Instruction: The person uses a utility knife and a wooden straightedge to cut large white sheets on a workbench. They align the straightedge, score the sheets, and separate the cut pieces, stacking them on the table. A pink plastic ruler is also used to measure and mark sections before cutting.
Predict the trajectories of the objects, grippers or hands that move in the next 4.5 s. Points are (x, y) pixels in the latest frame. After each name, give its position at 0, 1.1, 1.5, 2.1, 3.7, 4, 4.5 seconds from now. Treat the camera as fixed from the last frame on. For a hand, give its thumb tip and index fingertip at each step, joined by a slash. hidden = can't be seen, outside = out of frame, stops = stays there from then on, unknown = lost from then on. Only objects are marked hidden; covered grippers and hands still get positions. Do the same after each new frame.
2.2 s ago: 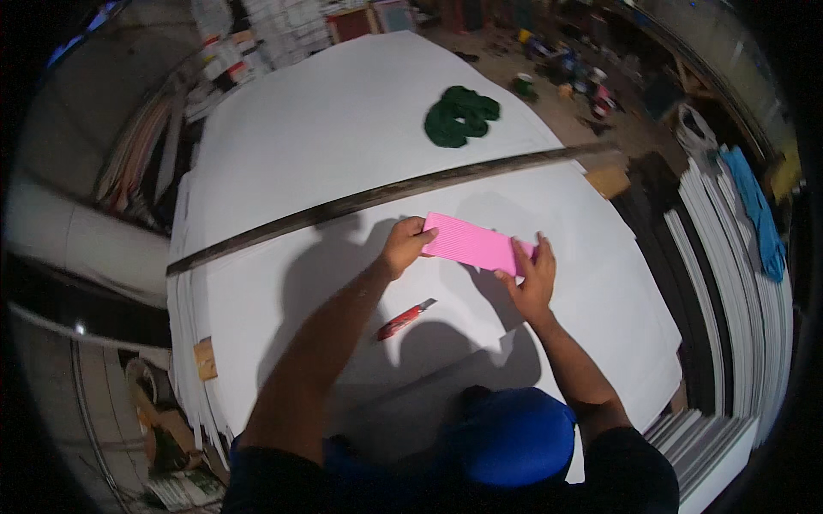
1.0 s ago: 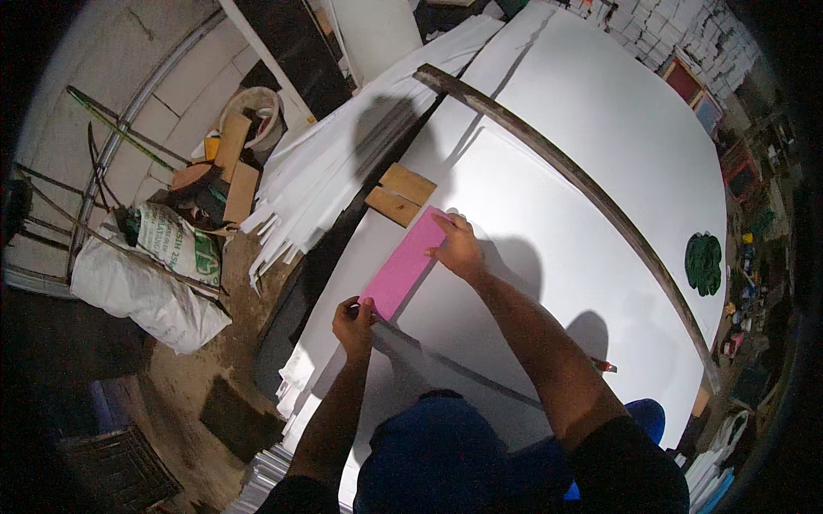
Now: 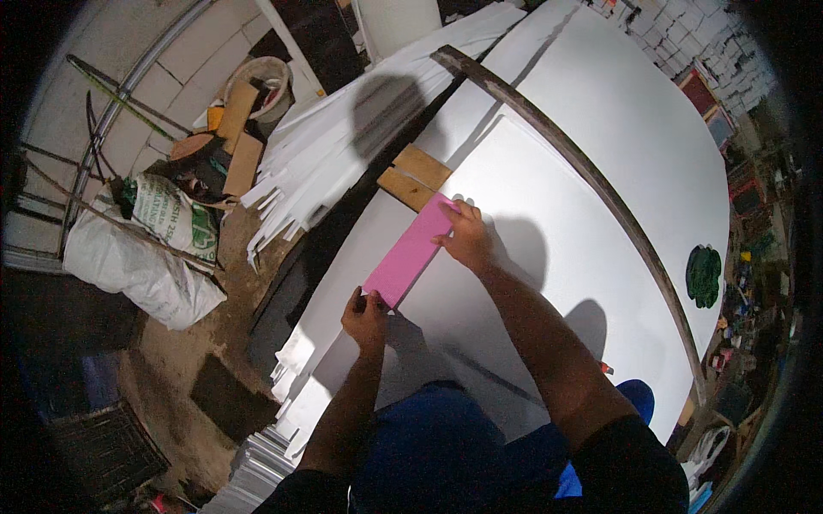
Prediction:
pink rectangular ruler: (410, 253) (390, 240) (401, 226) (403, 240) (484, 272) (542, 306) (551, 313)
red utility knife: (604, 368) (601, 362) (585, 305) (457, 191) (600, 353) (589, 413) (598, 420)
left hand: (374, 290)/(359, 286) (411, 203)/(396, 186) (421, 208)/(406, 192) (430, 215)/(412, 197) (512, 308)/(526, 269) (546, 339)/(568, 307) (552, 335)/(579, 305)
right hand: (435, 241)/(442, 203) (571, 323)/(592, 340) (569, 303)/(586, 300) (463, 202)/(452, 189) (587, 359)/(592, 347) (568, 411)/(589, 390) (578, 416)/(598, 404)

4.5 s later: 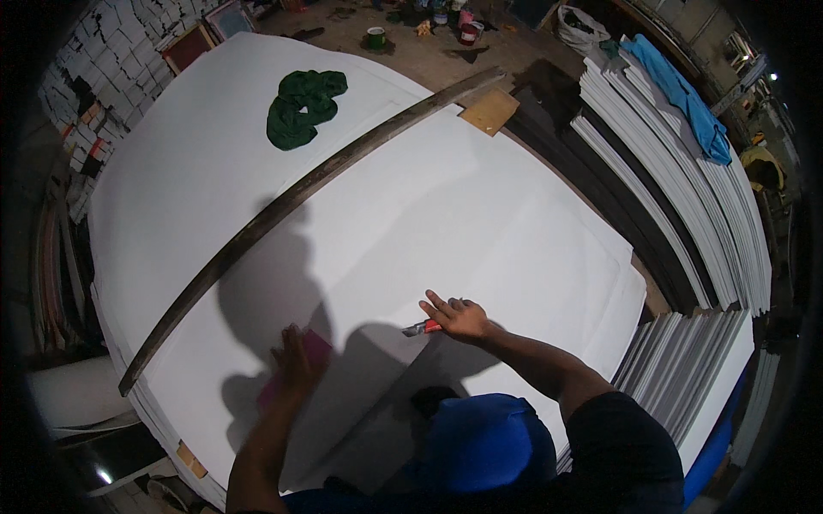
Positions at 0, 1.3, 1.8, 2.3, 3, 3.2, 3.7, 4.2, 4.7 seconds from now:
pink rectangular ruler: (294, 370) hidden hidden hidden outside (550, 51) (511, 155) (506, 166) (502, 168)
red utility knife: (430, 326) (759, 293) hidden hidden (633, 128) (591, 152) (539, 212) stops
left hand: (326, 360)/(295, 330) (173, 335)/(181, 284) unknown
right hand: (440, 323)/(424, 301) (767, 306)/(730, 322) unknown

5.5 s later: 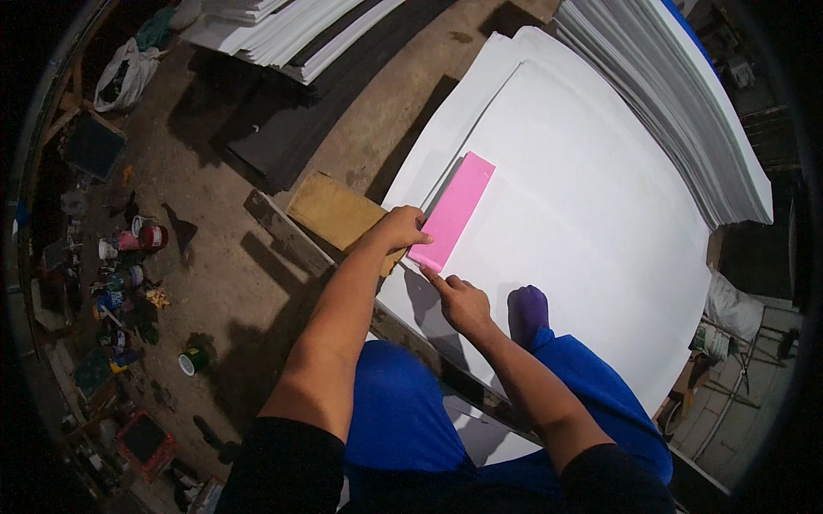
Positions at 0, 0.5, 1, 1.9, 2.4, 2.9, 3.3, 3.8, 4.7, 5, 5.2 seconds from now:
pink rectangular ruler: (453, 212) (451, 212) (450, 212) (505, 178) (551, 128) stops
red utility knife: (430, 274) (423, 269) (421, 270) (518, 200) (516, 260) (514, 299) (524, 351) (526, 418) (584, 367) (600, 413) (587, 429)
long dark wooden straightedge: (437, 362) (437, 362) (437, 362) (437, 362) (437, 362) (437, 362) (437, 362) (492, 384) (557, 333) stops
left hand: (429, 243)/(422, 227) (428, 242)/(421, 227) (423, 241)/(419, 227) (445, 262)/(443, 227) (452, 283)/(459, 242) (459, 276)/(465, 237) (457, 352)/(480, 326) (437, 370)/(456, 348) (458, 315)/(481, 294) (453, 312)/(479, 294) (452, 311)/(481, 293)
right hand: (446, 295)/(425, 267) (440, 290)/(419, 262) (435, 293)/(418, 265) (497, 197)/(498, 205) (506, 264)/(507, 267) (507, 304)/(515, 308) (525, 367)/(530, 360) (522, 426)/(536, 412) (579, 375)/(597, 359) (598, 413)/(600, 420) (588, 424)/(580, 433)

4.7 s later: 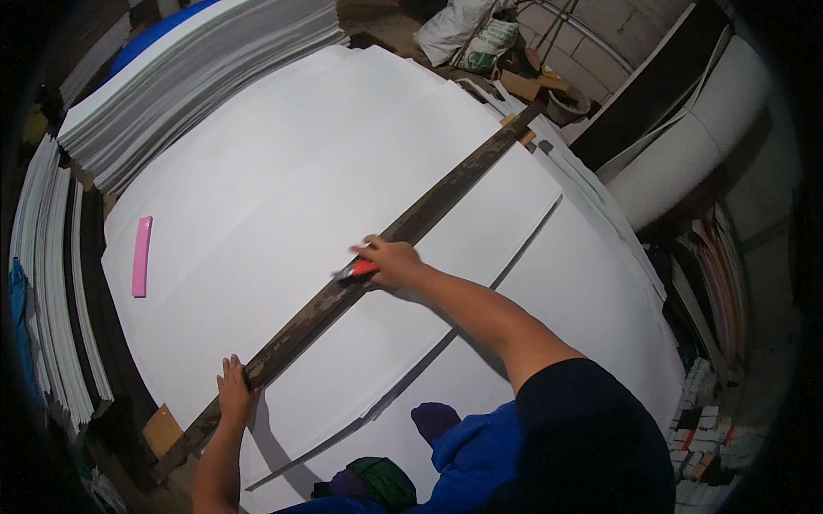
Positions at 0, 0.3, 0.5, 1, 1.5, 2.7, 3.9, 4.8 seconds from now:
red utility knife: (361, 269) (488, 226) (515, 243) (520, 244) (393, 238) (402, 232) (416, 219) (405, 226)
long dark wooden straightedge: (366, 267) (380, 256) (389, 250) (388, 256) (379, 263) (334, 309) (310, 317) (378, 269)
left hand: (258, 391)/(241, 366) (256, 393)/(241, 367) (255, 393)/(241, 366) (257, 390)/(244, 364) (260, 391)/(242, 367) (267, 391)/(248, 370) (264, 367)/(243, 345) (265, 387)/(240, 355)
right hand: (372, 275)/(358, 248) (485, 232)/(501, 226) (505, 242)/(520, 253) (509, 244)/(520, 256) (411, 253)/(393, 222) (412, 245)/(404, 229) (434, 230)/(413, 210) (418, 241)/(407, 218)

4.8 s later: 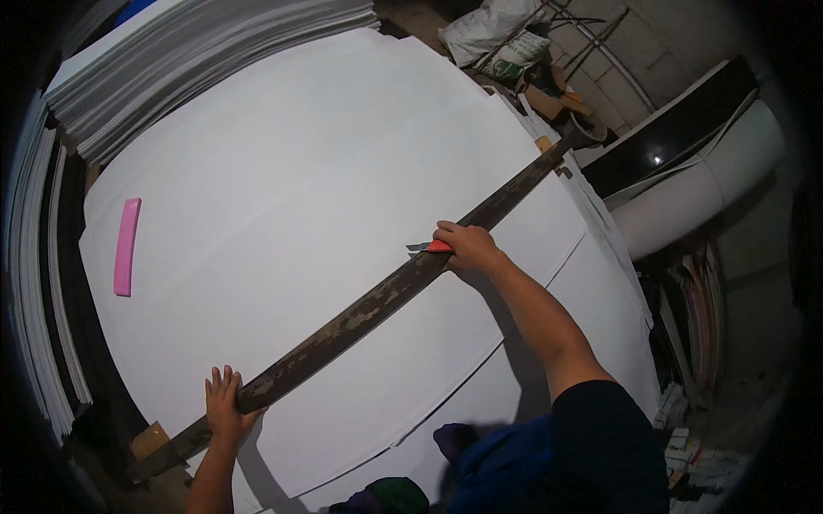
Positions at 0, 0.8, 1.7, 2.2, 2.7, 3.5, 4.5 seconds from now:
red utility knife: (436, 247) (441, 251) (447, 251) (452, 264) (451, 259) (449, 270) (438, 263)
long dark wooden straightedge: (399, 289) (406, 288) (409, 287) (408, 296) (400, 300) (408, 295) (421, 286)
left hand: (264, 412)/(235, 375) (263, 412)/(236, 373) (234, 375)/(211, 360) (245, 385)/(221, 366) (245, 381)/(221, 360) (244, 384)/(221, 364) (237, 382)/(213, 363)
right hand: (448, 266)/(440, 238) (454, 266)/(447, 243) (440, 269)/(447, 242) (433, 279)/(470, 249) (433, 275)/(470, 246) (458, 291)/(450, 248) (452, 283)/(446, 254)

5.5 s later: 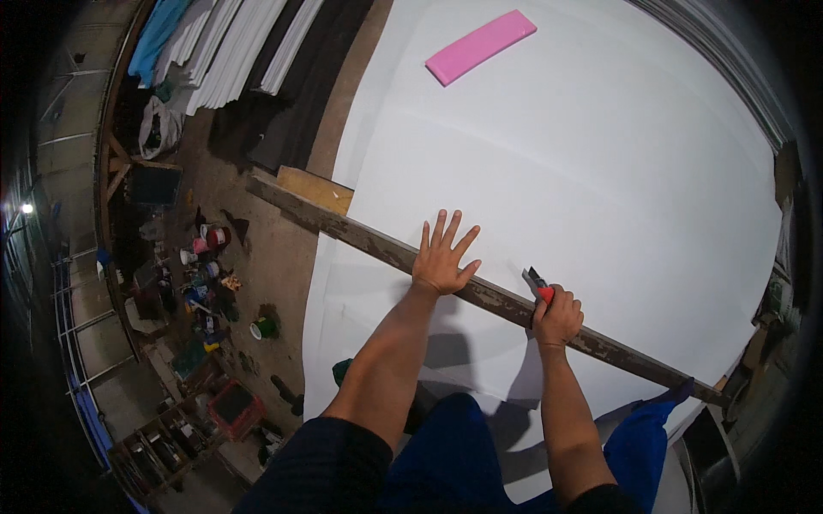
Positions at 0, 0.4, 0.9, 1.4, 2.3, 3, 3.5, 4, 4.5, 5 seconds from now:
red utility knife: (543, 290) (546, 292) (424, 239) (359, 225) (477, 283) (614, 346) (644, 357) (632, 352) (633, 353) (651, 362)
long dark wooden straightedge: (489, 297) (462, 287) (434, 271) (424, 264) (478, 299) (524, 328) (580, 340) (595, 345) (597, 350) (603, 354)
left hand: (476, 261)/(477, 225) (307, 220)/(329, 234) (323, 218)/(336, 234) (324, 222)/(336, 236) (310, 220)/(332, 239) (299, 210)/(310, 222) (332, 186)/(309, 190) (555, 277)/(542, 251) (550, 280)/(536, 255) (542, 279)/(531, 254)
right hand: (543, 300)/(554, 287) (547, 302)/(557, 287) (444, 259)/(437, 233) (367, 235)/(375, 228) (493, 300)/(499, 292) (627, 365)/(627, 352) (653, 373)/(653, 362) (640, 366)/(640, 357) (639, 365)/(639, 357) (657, 371)/(659, 366)

